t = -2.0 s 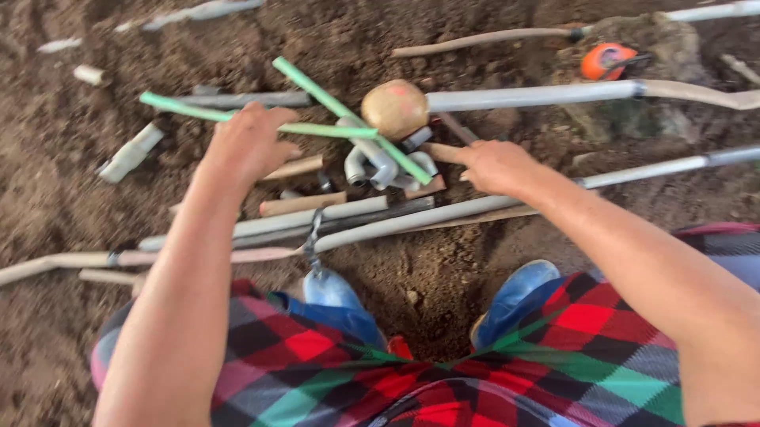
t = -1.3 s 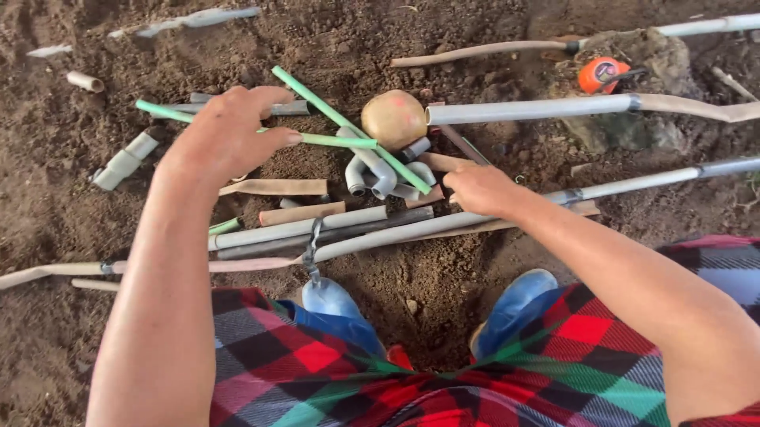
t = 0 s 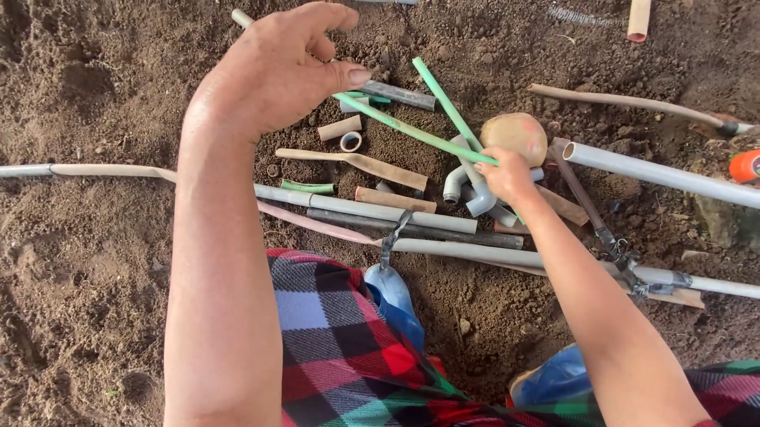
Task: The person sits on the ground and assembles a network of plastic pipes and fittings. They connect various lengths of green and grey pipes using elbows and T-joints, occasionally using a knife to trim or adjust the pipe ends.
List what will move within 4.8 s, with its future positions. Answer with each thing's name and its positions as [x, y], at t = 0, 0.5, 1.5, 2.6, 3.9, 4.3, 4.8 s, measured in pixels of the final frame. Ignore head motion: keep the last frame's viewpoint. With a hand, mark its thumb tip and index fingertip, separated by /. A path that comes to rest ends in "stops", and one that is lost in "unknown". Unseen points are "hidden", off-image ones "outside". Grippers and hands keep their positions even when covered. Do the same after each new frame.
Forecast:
long curved green pipe: [374, 114] [410, 214] [534, 252] [442, 298] outside [470, 4] outside
hacksaw blade with wrapped handle: [584, 197] [584, 197] [584, 197] [610, 233] [551, 135] [538, 134] [535, 143]
grey pipe with tan hose end: [712, 186] [712, 186] outside outside stops
left hand: [360, 74]/[350, 14] [468, 188]/[476, 161] [454, 199]/[468, 166] [479, 163]/[500, 135] [466, 105]/[480, 92] [477, 111]/[482, 92] [489, 109]/[491, 94]
right hand: [482, 170]/[480, 161] [527, 193]/[522, 168] outside [607, 260]/[614, 244] [549, 155]/[552, 147] [537, 157]/[537, 150] [534, 169]/[536, 162]

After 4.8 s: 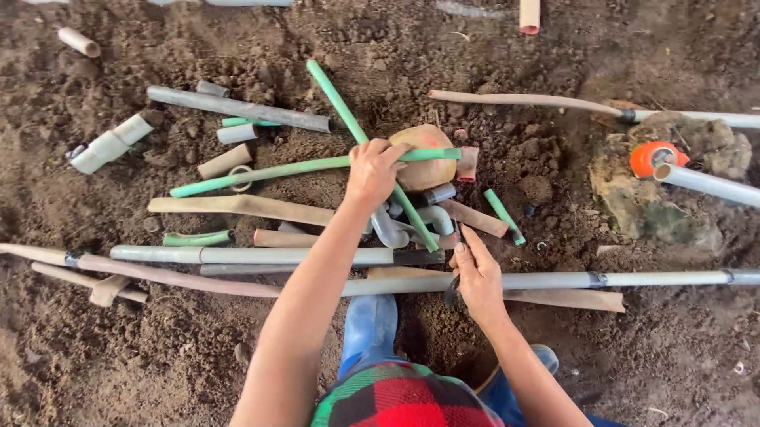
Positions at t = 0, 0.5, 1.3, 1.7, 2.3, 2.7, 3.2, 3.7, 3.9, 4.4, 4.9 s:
long curved green pipe: [313, 166] [311, 170] [86, 108] [288, 166] [311, 169] [317, 162] [321, 170] stops
hacksaw blade with wrapped handle: [458, 225] [444, 222] [483, 182] [474, 153] [479, 128] [474, 115] [457, 189] [440, 216] [439, 215] [429, 199] [430, 193]
left hand: [408, 162]/[408, 145] [416, 160]/[415, 149] [172, 105]/[144, 91] [192, 168]/[196, 162] [240, 180]/[242, 178] [414, 161]/[414, 144] [431, 158]/[425, 153] [432, 159]/[427, 151] [432, 159]/[427, 152] [433, 160]/[425, 157] [434, 159]/[424, 157]
right hand: [460, 244]/[462, 227] [459, 244]/[462, 229] [461, 249]/[464, 236] [467, 195]/[465, 188] [469, 159]/[469, 159] [463, 151]/[462, 150] [472, 249]/[470, 231] [460, 263]/[460, 245] [460, 262]/[461, 245] [453, 244]/[456, 228] [453, 235]/[457, 217]

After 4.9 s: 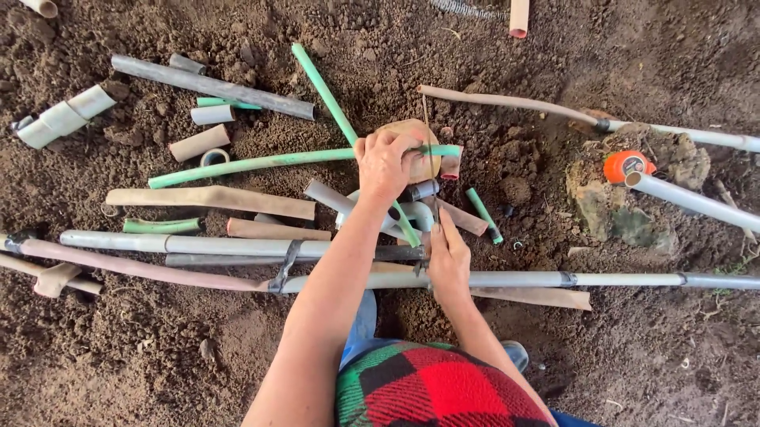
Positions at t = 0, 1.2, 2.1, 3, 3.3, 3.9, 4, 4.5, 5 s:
long curved green pipe: [303, 158] [304, 158] [316, 154] [324, 154] stops
hacksaw blade with wrapped handle: [433, 184] [434, 196] [438, 181] [441, 200] [439, 203] [433, 183] [434, 193] stops

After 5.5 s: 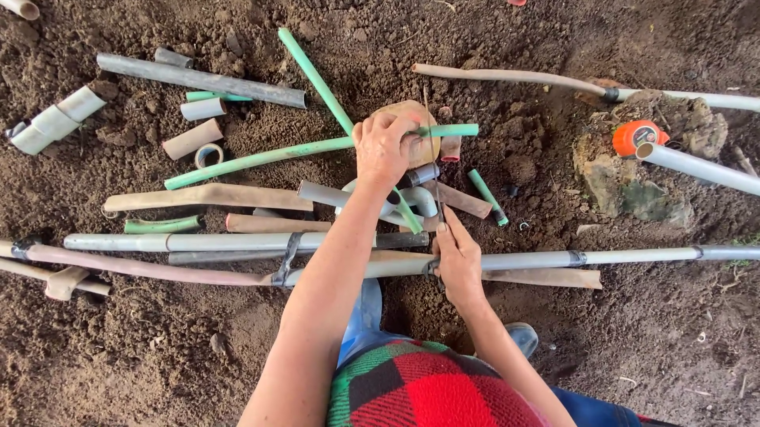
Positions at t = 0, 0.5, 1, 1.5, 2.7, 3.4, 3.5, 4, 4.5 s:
hacksaw blade with wrapped handle: [435, 176] [435, 174] [433, 165] [433, 164] [431, 169] [432, 158] [432, 157] [431, 158] [432, 172]
right hand: [444, 224]/[444, 208] [443, 219]/[445, 204] [442, 210]/[444, 194] [441, 212]/[443, 196] [439, 213]/[442, 196] [440, 205]/[442, 188] [438, 202]/[440, 186] [437, 203]/[440, 188] [440, 212]/[442, 195]

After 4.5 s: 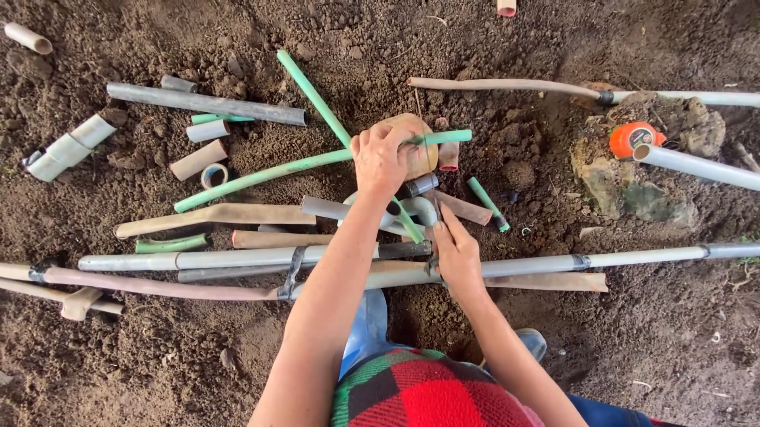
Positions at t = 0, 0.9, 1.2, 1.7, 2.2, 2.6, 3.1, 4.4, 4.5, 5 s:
hacksaw blade with wrapped handle: [432, 181] [432, 173] [431, 166] [430, 165] [430, 167] [428, 164] [429, 165] [430, 160] [434, 173] [431, 178]
right hand: [441, 220]/[443, 204] [440, 216]/[443, 200] [438, 205]/[441, 191] [438, 207]/[440, 191] [439, 211]/[439, 196] [436, 206]/[439, 190] [437, 209]/[440, 192] [437, 202]/[439, 186] [440, 213]/[442, 197] [441, 216]/[443, 200]

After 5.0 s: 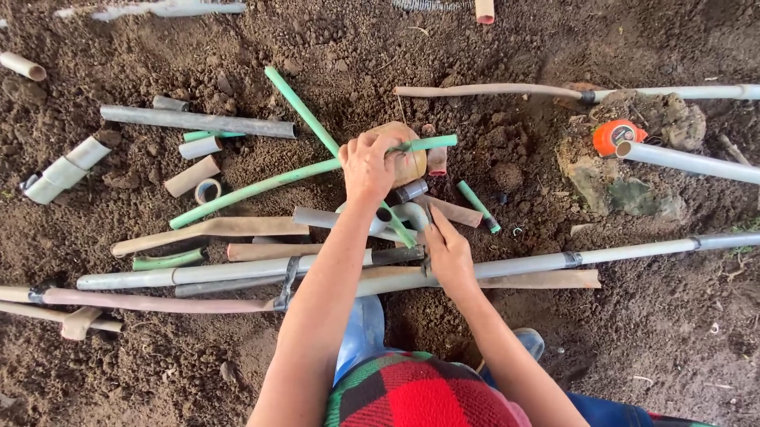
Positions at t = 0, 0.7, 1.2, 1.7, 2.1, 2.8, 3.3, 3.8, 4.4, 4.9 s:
hacksaw blade with wrapped handle: [420, 184] [418, 173] [417, 169] [418, 169] [419, 167] [426, 189] [422, 179] [421, 171] [422, 176] [424, 187]
right hand: [431, 221]/[433, 204] [429, 216]/[431, 198] [424, 209]/[428, 191] [424, 208]/[428, 189] [426, 208]/[430, 189] [434, 231]/[437, 213] [431, 222]/[434, 204] [429, 210]/[431, 192] [430, 215]/[434, 196] [434, 222]/[436, 202]

